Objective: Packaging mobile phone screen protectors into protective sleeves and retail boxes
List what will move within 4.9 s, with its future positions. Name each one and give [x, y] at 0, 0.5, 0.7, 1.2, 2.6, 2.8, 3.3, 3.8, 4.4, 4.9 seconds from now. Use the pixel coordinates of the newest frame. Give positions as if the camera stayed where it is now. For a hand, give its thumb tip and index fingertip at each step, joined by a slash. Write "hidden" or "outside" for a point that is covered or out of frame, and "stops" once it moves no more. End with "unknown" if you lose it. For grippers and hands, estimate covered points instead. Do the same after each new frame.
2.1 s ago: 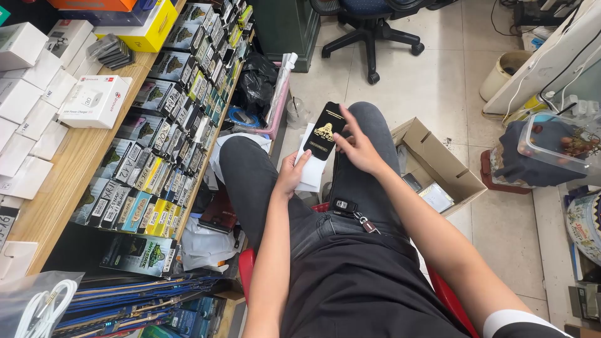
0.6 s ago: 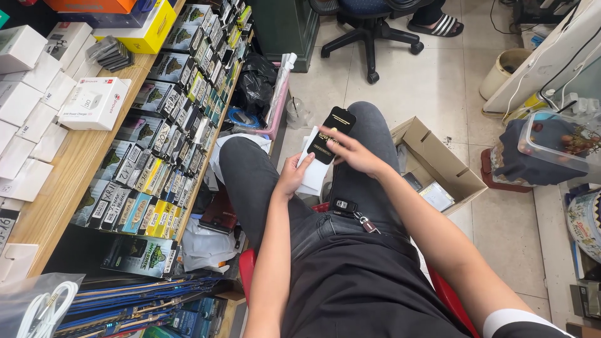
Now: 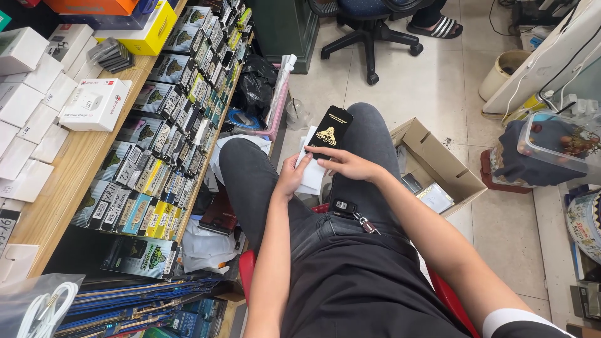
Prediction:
right hand: [316, 160]/[305, 146] [331, 138]/[330, 114] [318, 161]/[307, 141] [335, 132]/[334, 109] [338, 132]/[341, 106] [319, 156]/[310, 133] [338, 129]/[337, 109] [317, 163]/[304, 148] [322, 150]/[316, 126] [337, 133]/[337, 111]

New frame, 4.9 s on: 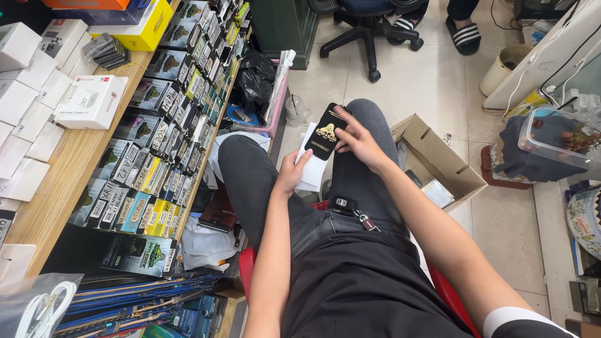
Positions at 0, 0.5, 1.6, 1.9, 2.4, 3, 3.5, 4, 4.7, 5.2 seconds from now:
black screen protector with gold logo: [327, 131] [332, 130] [341, 123] [334, 129] [325, 136] hidden hidden hidden hidden hidden
white protective sleeve: [312, 169] [316, 170] [320, 170] [320, 170] [317, 167] [343, 139] [442, 174] [431, 200] stops
left hand: [317, 147]/[320, 156] [318, 151]/[321, 159] [318, 150]/[320, 151] [322, 151]/[324, 154] [317, 149]/[320, 151] [298, 144]/[310, 145] [305, 145]/[320, 147] [303, 147]/[317, 146] [307, 156]/[306, 141] [312, 155]/[306, 143]
right hand: [337, 130]/[337, 107] [335, 130]/[336, 122] [347, 121]/[345, 120] [334, 136]/[336, 119] [330, 145]/[329, 127] [351, 129]/[353, 112] [461, 165]/[463, 161] [449, 204]/[453, 202] [327, 132]/[324, 122] [324, 138]/[322, 130]

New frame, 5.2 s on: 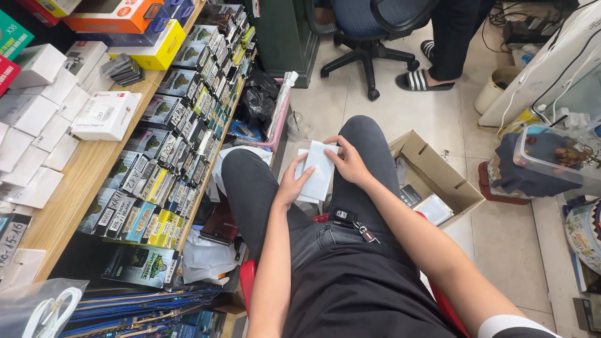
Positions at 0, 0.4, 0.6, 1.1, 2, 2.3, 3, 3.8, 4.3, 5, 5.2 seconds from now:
black screen protector with gold logo: hidden hidden hidden hidden [346, 128] [326, 149] [316, 141] [323, 145] [322, 147] [310, 140] [317, 144]
white protective sleeve: [318, 170] [317, 175] [319, 176] [318, 177] [313, 172] [313, 184] [306, 179] stops
left hand: [314, 167]/[309, 155] [318, 169]/[318, 167] [318, 170]/[318, 167] [318, 169]/[319, 168] [310, 163]/[313, 164] [315, 163]/[318, 166] [306, 160]/[311, 166] [312, 163]/[316, 168] [312, 162]/[316, 168] [300, 158]/[306, 165] [307, 160]/[311, 168]
right hand: [326, 151]/[324, 144] [326, 145]/[321, 148] [325, 143]/[319, 149] [321, 156]/[319, 155] [357, 122]/[356, 131] [333, 138]/[334, 143] [311, 163]/[300, 156] [313, 169]/[301, 158] [327, 144]/[325, 123] [317, 159]/[307, 159] [327, 143]/[323, 129]

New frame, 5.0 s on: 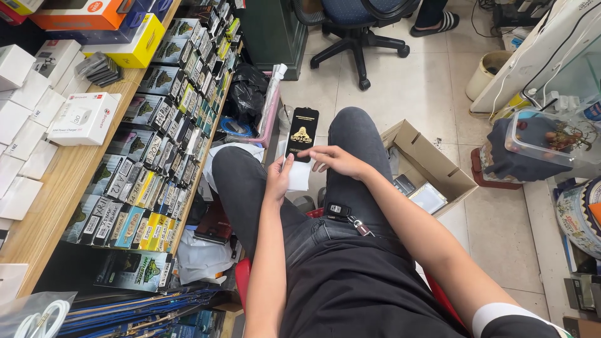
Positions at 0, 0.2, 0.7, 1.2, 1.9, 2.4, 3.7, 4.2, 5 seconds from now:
black screen protector with gold logo: [301, 134] [309, 138] [314, 139] [319, 144] [318, 144] [298, 134] [320, 144] [312, 138] [318, 142]
left hand: [292, 153]/[298, 159] [299, 155]/[304, 162] [302, 158]/[307, 161] [307, 158]/[312, 163] [308, 158]/[312, 164] [288, 154]/[295, 161] [308, 161]/[311, 166] [300, 157]/[307, 161] [305, 155]/[311, 157]
right hand: [309, 153]/[299, 154] [319, 136]/[314, 122] [306, 166]/[295, 153] [319, 138]/[316, 117] [323, 132]/[325, 111] [304, 168]/[293, 161] [319, 138]/[316, 119] [308, 164]/[296, 155] [318, 141]/[316, 134]

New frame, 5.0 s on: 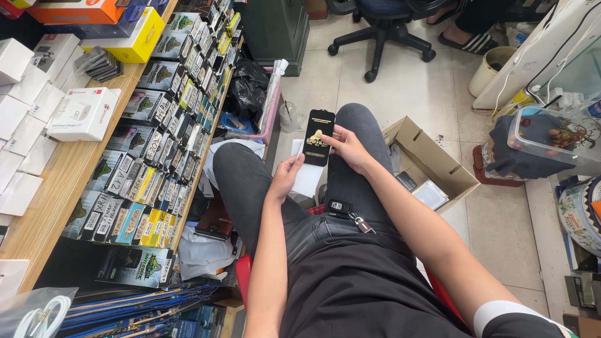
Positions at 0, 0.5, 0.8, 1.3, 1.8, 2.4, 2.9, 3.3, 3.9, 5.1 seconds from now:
black screen protector with gold logo: [318, 138] [321, 134] [329, 122] [331, 120] [324, 128] [317, 140] [310, 144] [315, 136] hidden hidden
white protective sleeve: [307, 177] [307, 178] [308, 178] [307, 178] [305, 177] [306, 181] [303, 179] [307, 169] [339, 127] hidden
white protective sleeve: hidden [294, 148] [296, 147] [295, 146] [293, 147] [294, 149] [290, 148] [292, 150] [298, 165] [299, 164]
left hand: [305, 151]/[311, 153] [301, 152]/[308, 161] [306, 156]/[309, 161] [303, 156]/[306, 162] [301, 152]/[307, 162] [307, 154]/[313, 162] [304, 153]/[309, 162] [306, 156]/[310, 160] [292, 151]/[309, 152] [303, 163]/[310, 149]
right hand: [319, 137]/[316, 130] [322, 132]/[323, 131] [332, 123]/[333, 114] [334, 122]/[335, 116] [327, 129]/[327, 123] [320, 144]/[324, 118] [314, 154]/[311, 132] [319, 144]/[317, 127] [355, 114]/[357, 105] [399, 124]/[404, 119]

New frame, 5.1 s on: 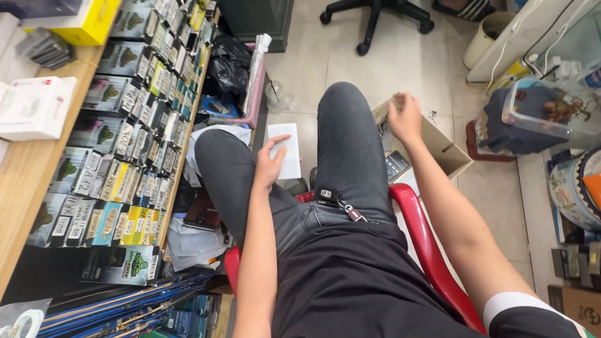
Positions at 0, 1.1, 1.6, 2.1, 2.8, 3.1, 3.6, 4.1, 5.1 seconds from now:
white protective sleeve: [285, 151] [294, 152] [294, 152] [294, 150] [291, 161] [289, 160] [285, 158] [280, 154] [280, 153]
black screen protector with gold logo: hidden hidden hidden [308, 110] [306, 125] [302, 124] [297, 123] [286, 118] [285, 116]
left hand: [289, 150]/[296, 135] [297, 150]/[295, 144] [298, 151]/[297, 149] [297, 147]/[296, 149] [295, 146]/[297, 150] [291, 144]/[294, 147] [287, 142]/[290, 147] [278, 138]/[281, 144] [277, 137]/[281, 143]
right hand: [390, 103]/[396, 97] [301, 125]/[301, 129] [301, 126]/[300, 125] [309, 103]/[309, 109] [319, 109]/[320, 98] [304, 118]/[295, 97] [298, 120]/[292, 104] [287, 146]/[275, 139] [291, 138]/[282, 135]

